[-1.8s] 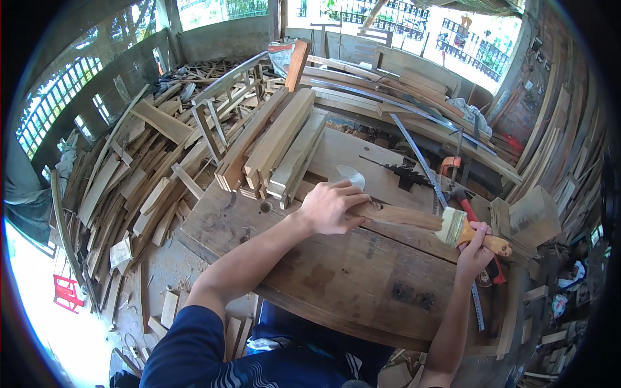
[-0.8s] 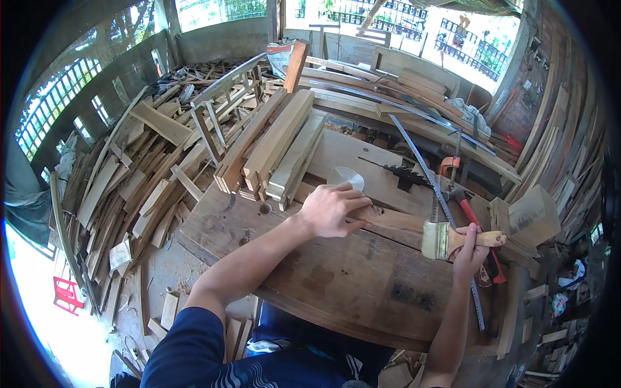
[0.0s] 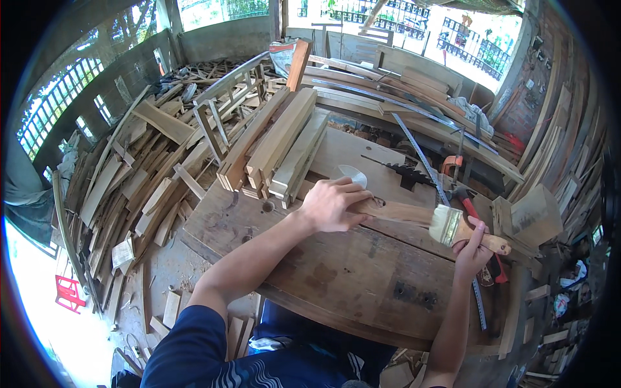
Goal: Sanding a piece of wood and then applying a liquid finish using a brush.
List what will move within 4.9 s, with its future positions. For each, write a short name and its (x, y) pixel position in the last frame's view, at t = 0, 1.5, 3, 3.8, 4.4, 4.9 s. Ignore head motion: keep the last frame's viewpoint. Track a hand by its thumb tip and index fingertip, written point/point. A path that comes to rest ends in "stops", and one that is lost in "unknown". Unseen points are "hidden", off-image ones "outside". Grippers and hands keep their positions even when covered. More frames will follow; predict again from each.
paintbrush with orange wooden handle: (464, 231) (449, 233) (448, 231) (450, 222) (425, 238) (428, 239)
short wooden piece with a dark knot: (376, 209) (385, 225) (386, 226) (387, 224) (382, 222) (383, 226)
left hand: (371, 218)/(370, 197) (376, 235)/(380, 214) stops
right hand: (480, 225)/(469, 222) (462, 221)/(450, 226) (458, 223)/(449, 225) (459, 223)/(452, 217) (432, 232)/(429, 229) (434, 233)/(431, 229)

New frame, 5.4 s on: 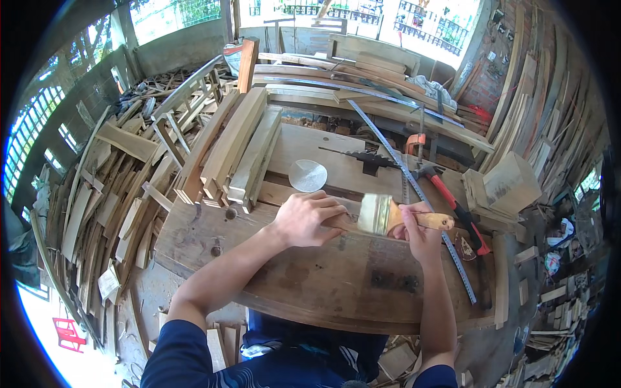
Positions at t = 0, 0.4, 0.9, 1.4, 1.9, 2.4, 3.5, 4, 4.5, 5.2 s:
paintbrush with orange wooden handle: (397, 216) (392, 225) (374, 240) (346, 202) (341, 197) (315, 194) (278, 167) (276, 164) (273, 164) (290, 167)
short wooden piece with a dark knot: (347, 221) (345, 226) (352, 222) (354, 228) (350, 223) (353, 216) (369, 190) (368, 193) (362, 201) (355, 211)
left hand: (341, 231)/(343, 210) (340, 235)/(344, 215) (351, 252)/(369, 212) (353, 219)/(343, 208) (346, 215)/(331, 210) (338, 203)/(335, 192) (298, 163)/(291, 150) (296, 160)/(288, 150) (290, 158)/(283, 148) (307, 171)/(300, 166)
right hand: (402, 214)/(400, 213) (397, 216)/(396, 219) (373, 236)/(372, 232) (380, 247)/(385, 218) (370, 240)/(377, 221) (370, 235)/(378, 217) (396, 220)/(407, 208) (397, 223)/(408, 208) (396, 228)/(401, 203) (387, 235)/(390, 210)

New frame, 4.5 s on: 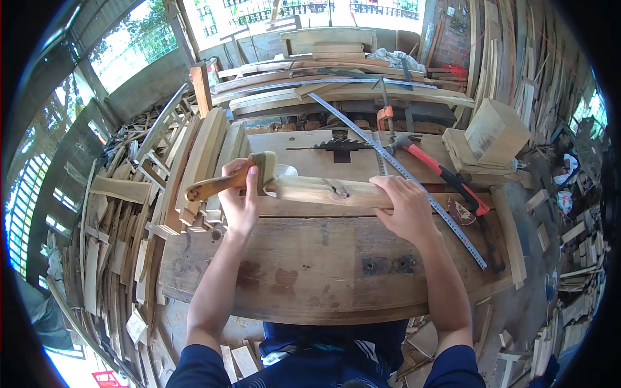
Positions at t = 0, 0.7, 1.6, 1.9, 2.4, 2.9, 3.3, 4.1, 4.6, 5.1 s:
paintbrush with orange wooden handle: (239, 178) (259, 177) (265, 180) (250, 172) (259, 184) (270, 185) (280, 189) (266, 188) (294, 205) (282, 199)
short wooden piece with a dark knot: (335, 192) (333, 203) (335, 191) (334, 189) (337, 184) (341, 186) (340, 181) (336, 193) (336, 195) (329, 205)
left hand: (253, 169)/(245, 162) (275, 177)/(269, 173) (283, 181)/(282, 174) (265, 170)/(262, 163) (273, 177)/(270, 166) (285, 180)/(280, 167) (294, 188)/(290, 175) (282, 179)/(277, 166) (312, 200)/(310, 184) (301, 194)/(296, 173)
right hand: (378, 210)/(374, 184) (372, 218)/(367, 193) (369, 210)/(376, 191) (370, 207)/(377, 188) (372, 202)/(376, 181) (372, 207)/(373, 182) (371, 206)/(374, 182) (367, 210)/(365, 187) (367, 210)/(367, 187) (363, 217)/(360, 194)

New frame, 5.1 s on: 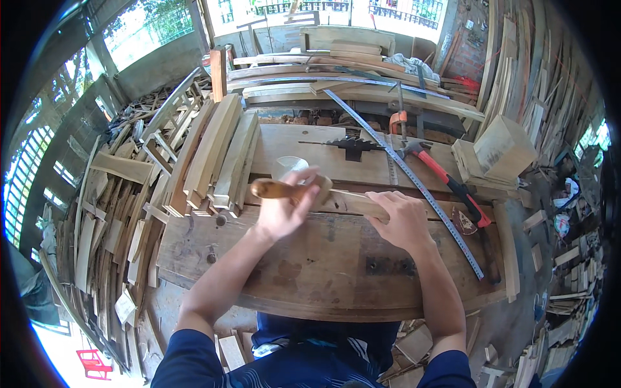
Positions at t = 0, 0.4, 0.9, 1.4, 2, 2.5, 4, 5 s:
paintbrush with orange wooden handle: (294, 190) (303, 193) (317, 201) (310, 196) (291, 181) (312, 196) (355, 206) (386, 194)
short wooden piece with a dark knot: (339, 202) (341, 199) (348, 204) (342, 205) (335, 206) (342, 207) (356, 209) (343, 208)
left hand: (313, 187)/(311, 166) (320, 196)/(321, 178) (329, 200)/(328, 185) (326, 196)/(326, 182) (305, 179)/(304, 165) (327, 195)/(327, 184) (332, 228)/(324, 210) (332, 224)/(326, 202)
right hand: (371, 217)/(370, 194) (374, 212)/(376, 191) (370, 218)/(370, 196) (365, 221)/(366, 199) (363, 221)/(366, 201) (362, 225)/(366, 203) (351, 217)/(357, 212) (372, 202)/(375, 194)

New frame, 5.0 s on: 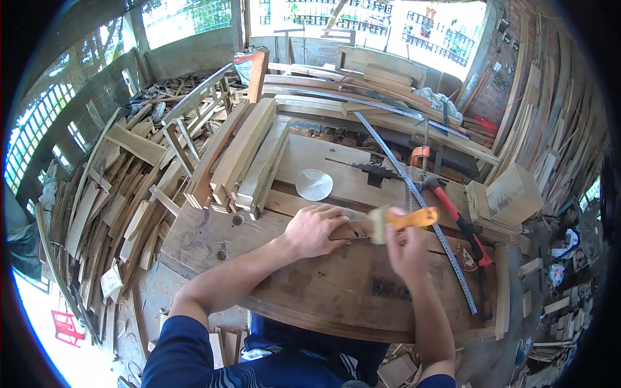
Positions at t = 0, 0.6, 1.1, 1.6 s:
paintbrush with orange wooden handle: (400, 222) (446, 212) (437, 214) (450, 209)
short wooden piece with a dark knot: (357, 229) (351, 217) stops
right hand: (386, 227)/(390, 220) (444, 211)/(443, 202) (437, 212)/(435, 205) (442, 206)/(443, 198)

